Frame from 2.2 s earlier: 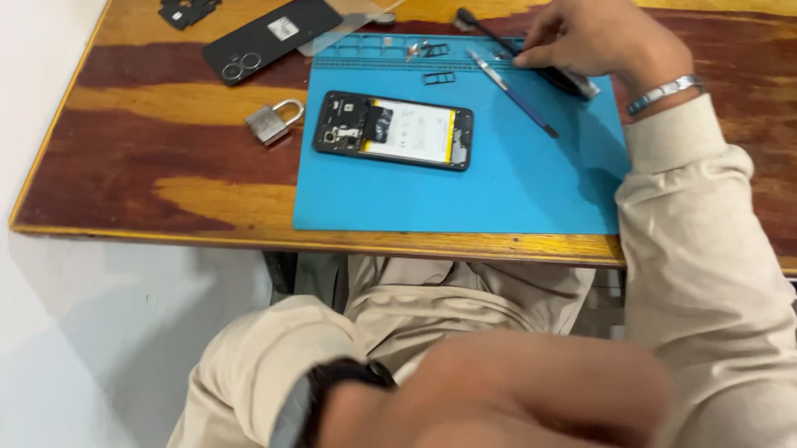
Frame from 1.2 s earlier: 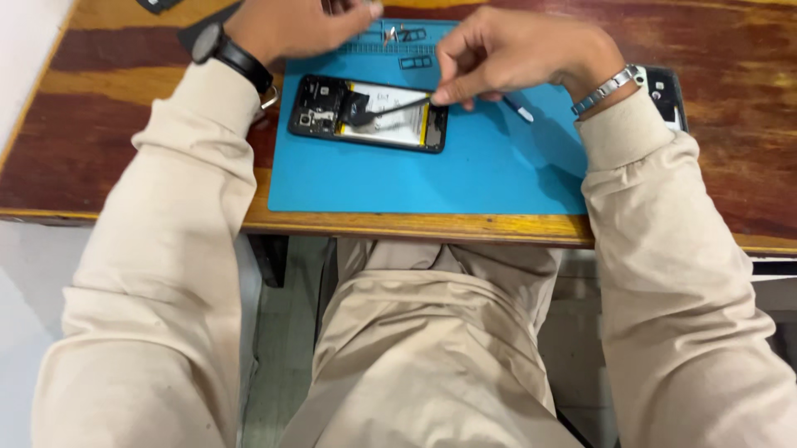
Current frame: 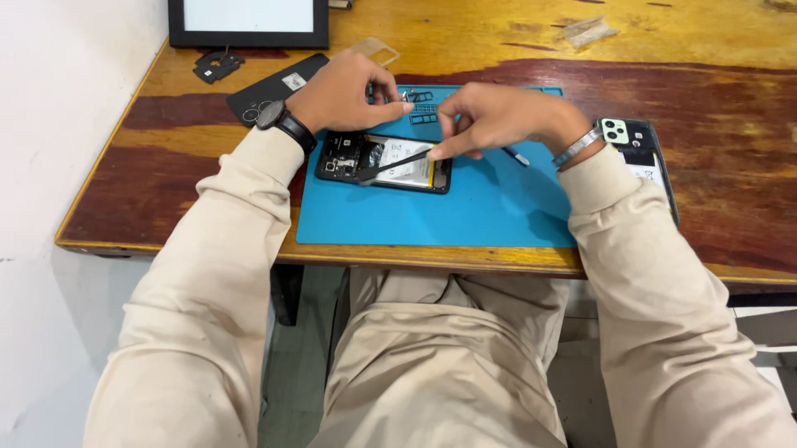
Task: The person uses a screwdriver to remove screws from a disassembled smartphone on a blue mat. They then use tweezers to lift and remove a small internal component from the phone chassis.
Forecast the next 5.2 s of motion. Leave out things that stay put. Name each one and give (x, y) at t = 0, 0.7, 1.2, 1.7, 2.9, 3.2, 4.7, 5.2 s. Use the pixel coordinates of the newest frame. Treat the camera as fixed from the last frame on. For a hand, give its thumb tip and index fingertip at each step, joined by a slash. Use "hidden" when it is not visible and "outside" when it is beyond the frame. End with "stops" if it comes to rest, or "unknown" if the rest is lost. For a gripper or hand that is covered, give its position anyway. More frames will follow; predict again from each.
small black cleaning brush: (418, 156) (420, 146) (415, 144) (445, 130) (430, 137) (412, 159) (419, 166) (466, 138)
left hand: (407, 111)/(389, 108) (408, 113)/(387, 109) (411, 115)/(390, 110) (411, 117)/(392, 110) (409, 117)/(389, 111) (406, 116)/(387, 108) (406, 124)/(382, 124) (408, 126)/(375, 132)
right hand: (434, 158)/(464, 151) (443, 148)/(478, 142) (432, 147)/(469, 141) (459, 135)/(496, 134) (448, 138)/(483, 136) (433, 157)/(468, 149) (437, 169)/(476, 156) (477, 140)/(514, 131)

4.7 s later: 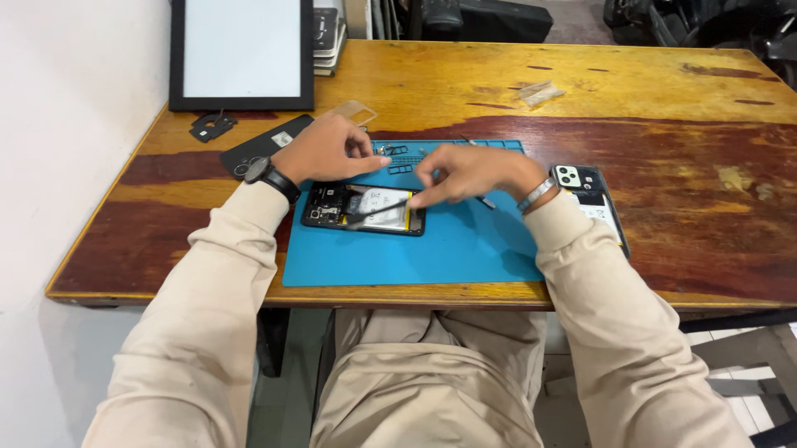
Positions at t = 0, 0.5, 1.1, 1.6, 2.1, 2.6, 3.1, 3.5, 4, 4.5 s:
small black cleaning brush: (397, 204) (439, 178) (417, 191) (421, 206) (460, 185) (464, 174) (454, 184) (456, 196) (453, 169) (449, 128)
left hand: (385, 167)/(363, 166) (387, 168)/(357, 173) (384, 171)/(358, 173) (388, 169)/(360, 174) (375, 238)/(375, 188) (389, 231)/(384, 184) (387, 234)/(384, 184) (386, 234)/(388, 183) (390, 233)/(389, 181) (395, 224)/(401, 168)
right hand: (414, 206)/(449, 195) (450, 180)/(481, 173) (431, 191)/(465, 182) (438, 201)/(469, 188) (470, 180)/(504, 168) (477, 172)/(512, 161) (465, 181)/(502, 167) (466, 187)/(502, 172) (464, 168)/(498, 161) (459, 125)/(498, 125)

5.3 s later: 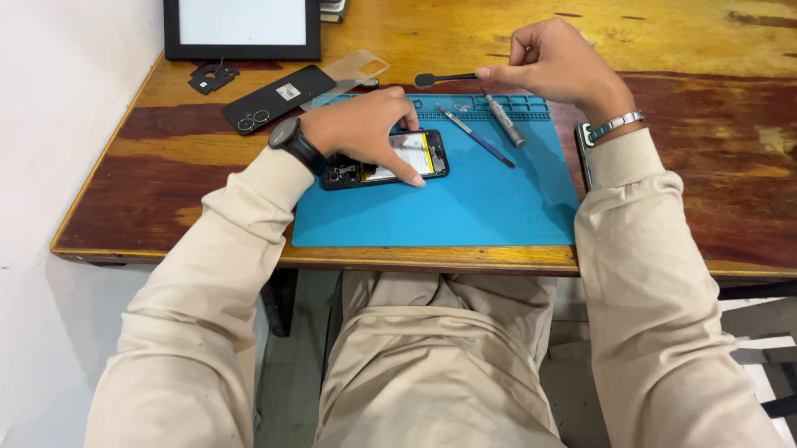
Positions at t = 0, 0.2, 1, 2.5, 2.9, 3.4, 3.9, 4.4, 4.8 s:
opened black smartphone with exposed battery and circuit board: (385, 159) (385, 161) (381, 158) (378, 64) (366, 87) (384, 95) (389, 96) (391, 94) (398, 81)
small black cleaning brush: (470, 76) (471, 76) (468, 80) (389, 72) (377, 132) (443, 66) (436, 64) (475, 19) (428, 44)
left hand: (414, 187)/(407, 129) (406, 188)/(396, 121) (375, 194)/(358, 148) (366, 29)/(379, 39) (370, 65)/(390, 48) (362, 29)/(426, 52) (348, 20)/(427, 60) (368, 32)/(418, 78) (384, 53)/(405, 65)
right hand: (483, 75)/(524, 78) (484, 75)/(525, 79) (482, 80)/(522, 80) (407, 91)/(423, 82) (396, 124)/(430, 124) (455, 68)/(494, 93) (444, 72)/(453, 89) (453, 40)/(481, 63) (411, 116)/(432, 86)

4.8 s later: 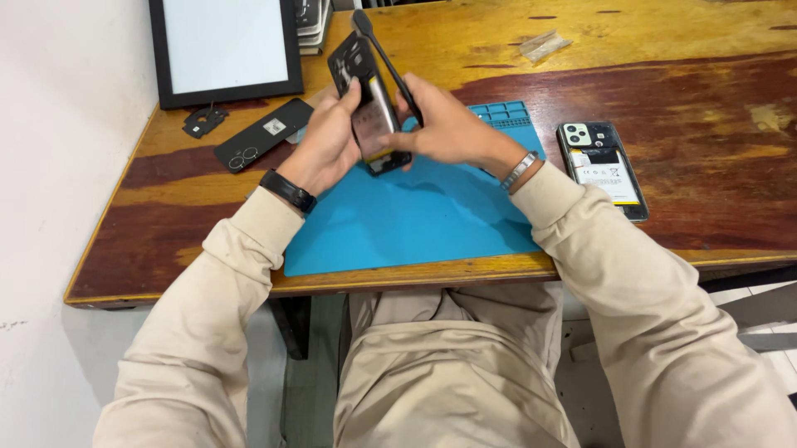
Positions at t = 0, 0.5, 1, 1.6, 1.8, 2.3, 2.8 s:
opened black smartphone with exposed battery and circuit board: (370, 105) (382, 72) (364, 78) (368, 117) (393, 119) (377, 84) (356, 63)
small black cleaning brush: (390, 68) (427, 54) (387, 60) (401, 73) (420, 35) (410, 95) (366, 117)
left hand: (353, 80)/(376, 89) (387, 108)/(346, 47) (352, 83)/(368, 78) (374, 99)/(384, 121) (381, 108)/(398, 111) (361, 85)/(362, 85) (368, 77)/(388, 79)
right hand: (384, 137)/(400, 107) (400, 109)/(425, 85) (380, 122)/(404, 96) (402, 72)/(428, 99) (430, 42)/(450, 86) (395, 118)/(406, 105) (374, 118)/(383, 93)

